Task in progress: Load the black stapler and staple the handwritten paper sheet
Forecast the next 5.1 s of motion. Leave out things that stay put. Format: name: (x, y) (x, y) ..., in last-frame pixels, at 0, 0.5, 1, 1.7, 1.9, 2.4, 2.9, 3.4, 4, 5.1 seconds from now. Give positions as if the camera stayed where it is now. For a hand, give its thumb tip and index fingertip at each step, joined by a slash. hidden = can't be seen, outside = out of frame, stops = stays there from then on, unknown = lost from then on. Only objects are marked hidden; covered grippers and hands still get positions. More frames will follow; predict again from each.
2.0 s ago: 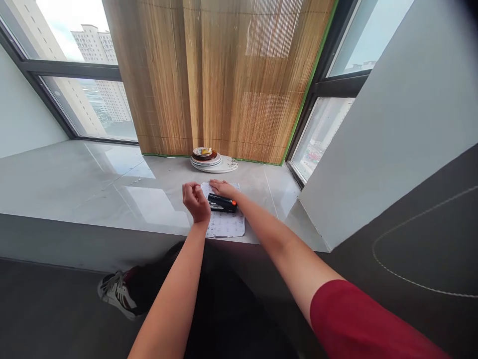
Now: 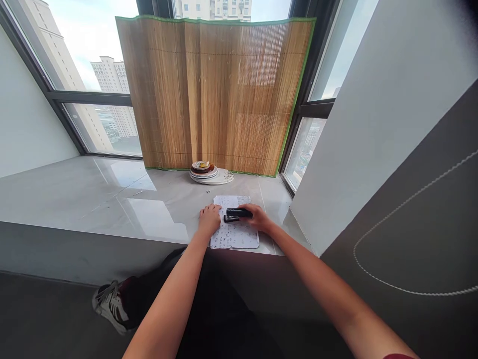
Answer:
black stapler: (238, 214) (269, 218) (265, 218) (257, 217) (257, 217) (256, 217) (256, 218) (260, 215) (246, 200) (235, 209)
left hand: (216, 214)/(221, 209) (244, 228)/(249, 223) (249, 235)/(256, 228) (250, 236)/(256, 227) (250, 236)/(256, 227) (250, 236)/(257, 226) (250, 237)/(256, 228) (250, 236)/(256, 226) (233, 217)/(240, 217) unknown
right hand: (240, 220)/(236, 209) (272, 222)/(267, 211) (265, 222)/(259, 208) (259, 219)/(247, 212) (259, 220)/(247, 212) (257, 219)/(246, 212) (258, 221)/(244, 213) (265, 217)/(256, 204) (245, 202)/(246, 197) (248, 201)/(243, 205)

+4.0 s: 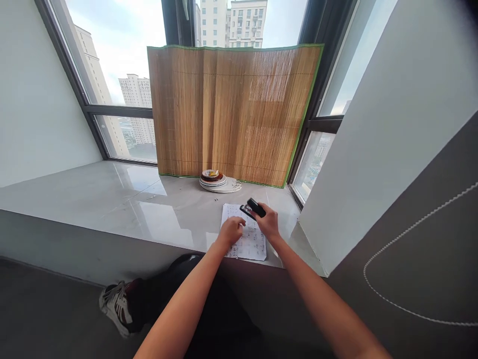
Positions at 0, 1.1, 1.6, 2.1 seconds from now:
black stapler: (253, 209) (241, 217) (239, 212) (238, 214)
right hand: (252, 212)/(253, 206) (255, 211)/(250, 215) (243, 216)/(240, 211) (240, 217)/(238, 211)

